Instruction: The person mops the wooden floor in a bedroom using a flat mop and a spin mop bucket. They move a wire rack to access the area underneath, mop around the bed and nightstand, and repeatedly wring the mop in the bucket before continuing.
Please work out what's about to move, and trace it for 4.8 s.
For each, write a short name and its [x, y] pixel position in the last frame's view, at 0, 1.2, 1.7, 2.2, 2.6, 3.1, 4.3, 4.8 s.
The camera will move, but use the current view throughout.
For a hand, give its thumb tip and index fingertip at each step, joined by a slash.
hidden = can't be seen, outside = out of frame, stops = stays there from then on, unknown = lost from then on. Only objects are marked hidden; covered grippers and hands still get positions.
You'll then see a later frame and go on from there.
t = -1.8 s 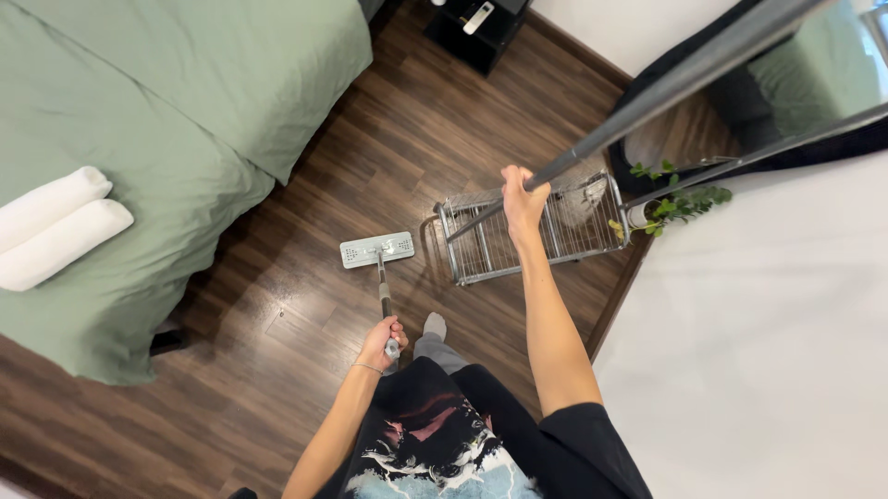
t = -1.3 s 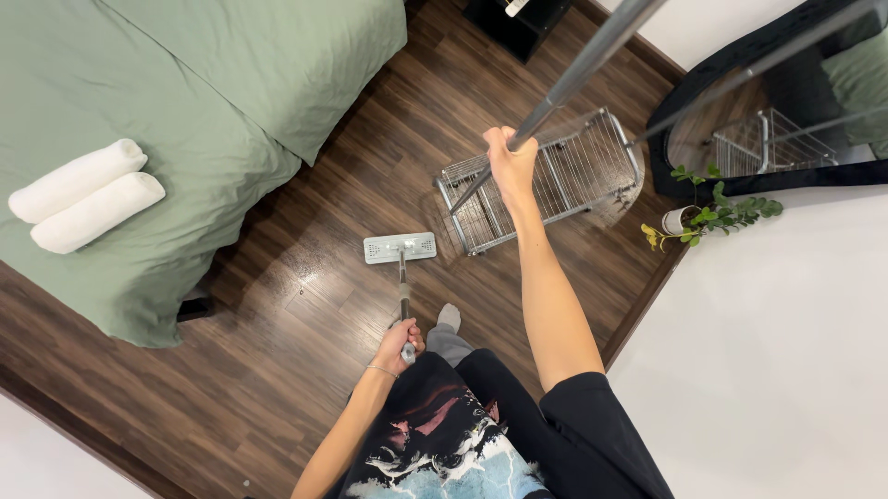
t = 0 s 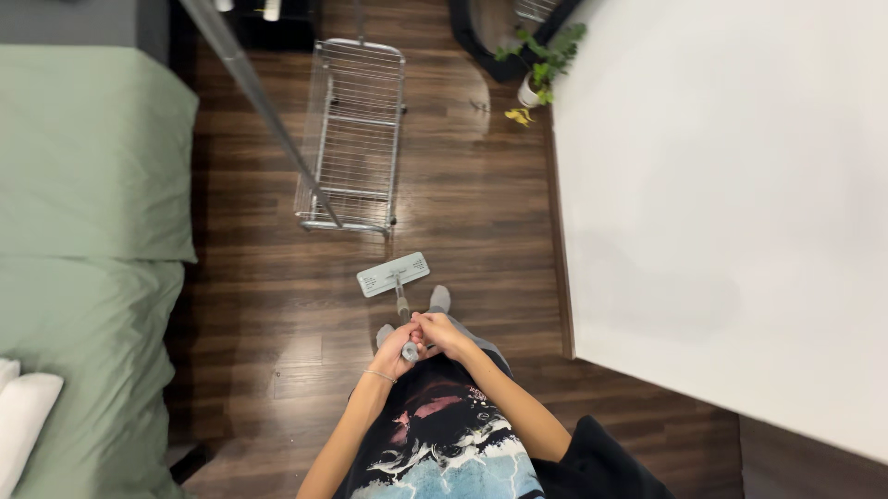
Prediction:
flat mop with metal handle: [401, 297] [527, 231] [516, 149] [522, 157] [547, 130] [575, 139] [576, 244] [571, 203]
left hand: [417, 322]/[415, 329] [513, 289]/[513, 287] [489, 238]/[492, 239] [447, 178]/[451, 181] [469, 171]/[471, 172] [531, 200]/[530, 202] [502, 272]/[503, 271] [462, 320]/[462, 318]
right hand: [414, 314]/[412, 327] [531, 285]/[532, 294] [520, 197]/[521, 204] [537, 221]/[537, 227] [569, 187]/[569, 191] [599, 205]/[597, 209] [601, 313]/[600, 313] [583, 260]/[579, 264]

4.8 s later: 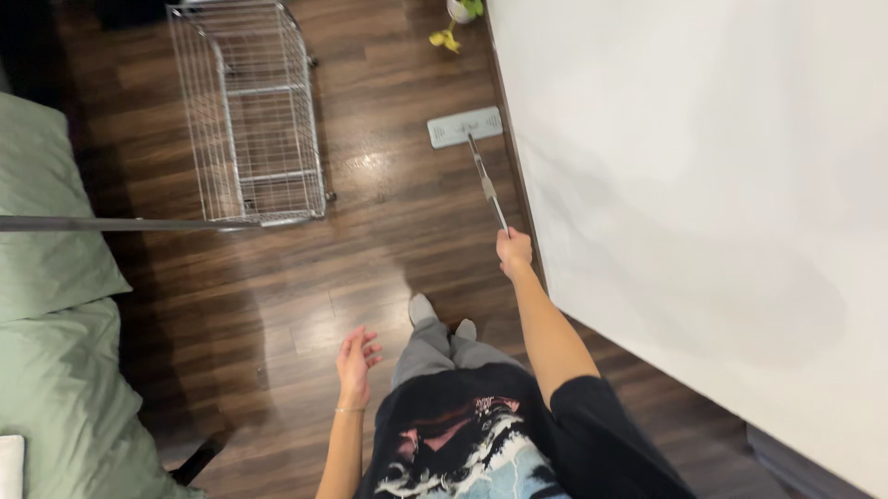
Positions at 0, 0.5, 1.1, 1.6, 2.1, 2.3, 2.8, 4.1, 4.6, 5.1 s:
flat mop with metal handle: [480, 166] [512, 225] [518, 100] [542, 254] [546, 326] [543, 305] [577, 406] [558, 383] [568, 417] [499, 280]
left hand: [359, 336]/[364, 329] [409, 301]/[413, 297] [475, 307]/[476, 300] [467, 379]/[469, 367] [460, 465]/[461, 450] [464, 484]/[466, 469] [520, 490]/[522, 476] outside outside [510, 446]/[512, 434]
right hand: [502, 233]/[500, 237] [542, 306]/[537, 312] [546, 164]/[543, 167] [578, 337]/[576, 330] [578, 403]/[575, 400] [572, 366]/[570, 368] [618, 494]/[613, 483] [598, 418]/[593, 426] [616, 490]/[612, 482] [537, 331]/[538, 337]

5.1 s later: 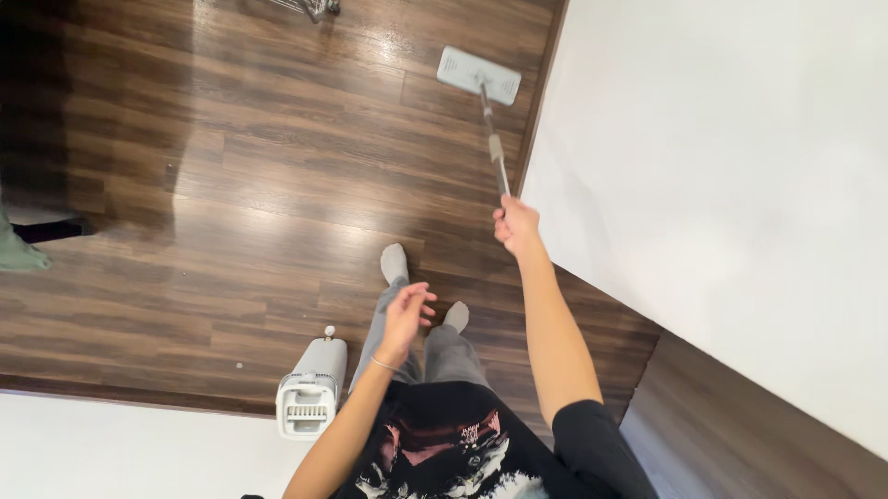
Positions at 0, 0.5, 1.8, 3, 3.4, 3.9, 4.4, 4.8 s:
flat mop with metal handle: [490, 122] [422, 192] [424, 65] [442, 172] [503, 300] [437, 236] [460, 245] [380, 83]
left hand: [422, 294]/[428, 287] [381, 252]/[389, 250] [379, 246]/[388, 242] [422, 340]/[425, 330] [545, 367]/[546, 358] [461, 398]/[460, 384] [498, 331]/[500, 319] [337, 246]/[346, 236]
right hand: [503, 199]/[501, 206] [435, 301]/[433, 298] [444, 154]/[440, 165] [483, 253]/[484, 257] [570, 393]/[566, 375] [496, 294]/[495, 288] [506, 315]/[501, 312] [424, 159]/[428, 166]

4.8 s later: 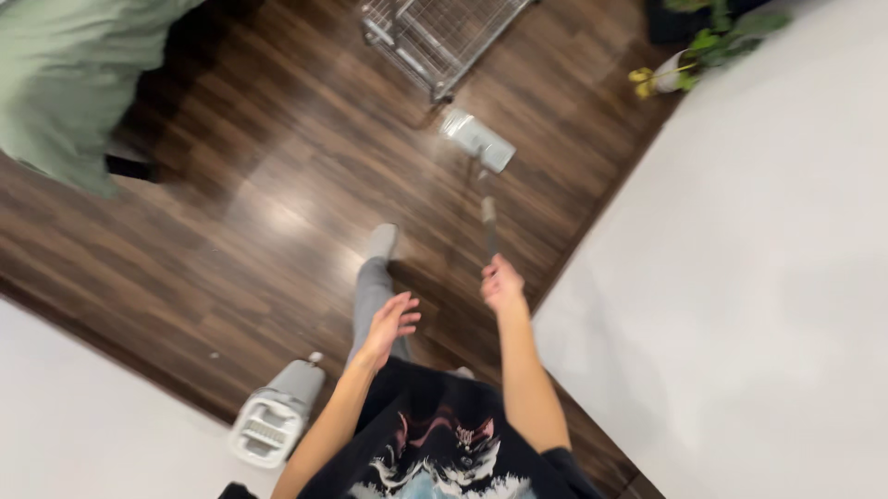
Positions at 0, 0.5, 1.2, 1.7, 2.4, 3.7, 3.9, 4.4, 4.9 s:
flat mop with metal handle: [484, 187] [460, 145] [470, 144] [476, 101] [501, 163] [510, 351] [503, 369] [497, 396] [483, 428]
wheeled metal wire rack: [441, 35] [441, 35] [441, 35] outside outside [561, 146] [565, 158] [584, 182] [592, 199]
left hand: [402, 306]/[409, 298] [375, 91]/[380, 81] [344, 31]/[330, 8] outside outside [672, 267]/[623, 256] [680, 276]/[633, 269] [695, 325]/[654, 312] [711, 324]/[667, 320]
right hand: [495, 258]/[495, 264] [450, 219]/[451, 219] [459, 199]/[455, 201] [471, 153]/[473, 145] [504, 196]/[492, 199] [492, 378]/[479, 374] [484, 392]/[472, 388] [478, 417]/[466, 410] [451, 426]/[445, 425]

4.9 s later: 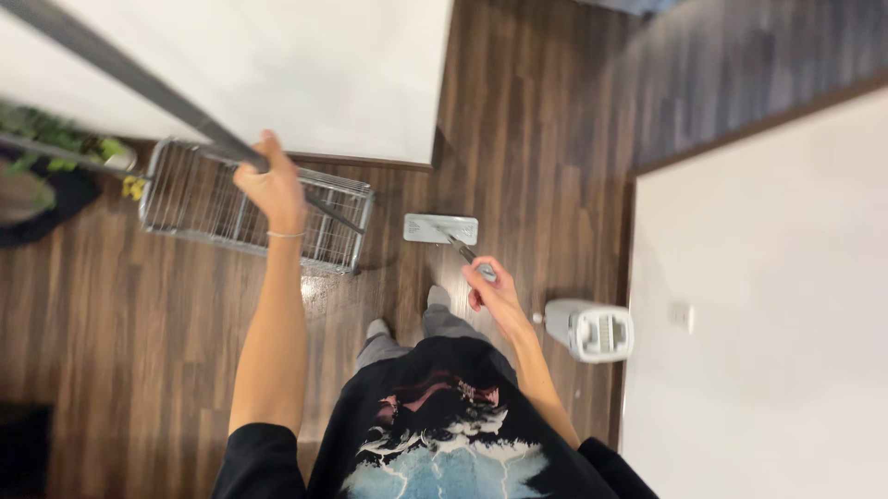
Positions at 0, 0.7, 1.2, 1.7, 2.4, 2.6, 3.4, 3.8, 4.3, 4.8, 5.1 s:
flat mop with metal handle: [458, 244] [476, 373] outside outside outside [724, 488] [693, 419] [693, 407] [643, 359] [643, 340] [643, 334]
wheeled metal wire rack: [255, 208] [279, 209] stops
left hand: [267, 131]/[286, 163] [476, 364]/[487, 346] [528, 488]/[541, 475] outside [543, 366]/[528, 345] [547, 351]/[536, 334] [631, 381]/[617, 372] [635, 375]/[620, 365] [578, 332]/[561, 327] [574, 328]/[565, 327] [600, 328]/[588, 334]
right hand: [468, 271]/[471, 273] [482, 427]/[499, 420] outside outside outside outside [783, 441]/[755, 455] [771, 421]/[745, 435] [645, 352]/[636, 356] [653, 345]/[644, 355] [649, 338]/[642, 345]

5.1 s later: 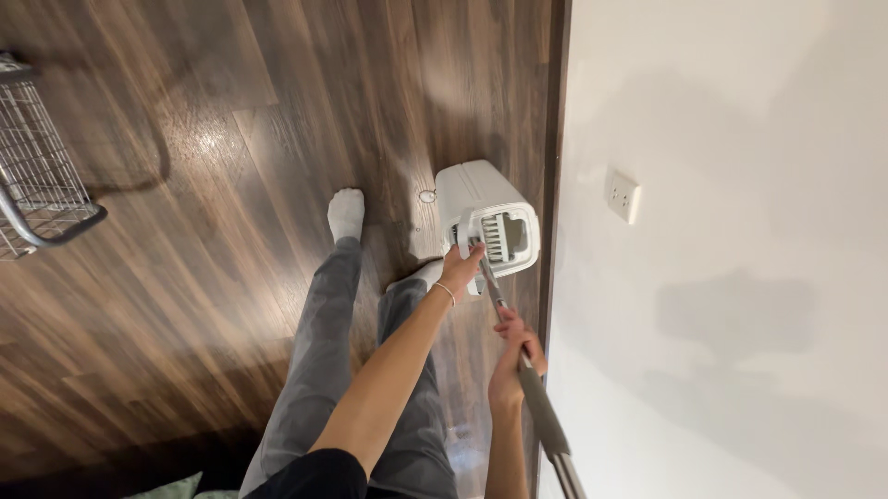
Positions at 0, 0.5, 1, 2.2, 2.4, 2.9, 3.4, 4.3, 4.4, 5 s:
flat mop with metal handle: [505, 316] [437, 383] hidden hidden hidden hidden hidden hidden hidden hidden
white mop bucket: [488, 225] [390, 200] outside outside outside stops
left hand: [482, 246]/[471, 248] [399, 216]/[387, 211] outside outside outside unknown
right hand: [514, 326]/[500, 339] [438, 374]/[434, 398] unknown

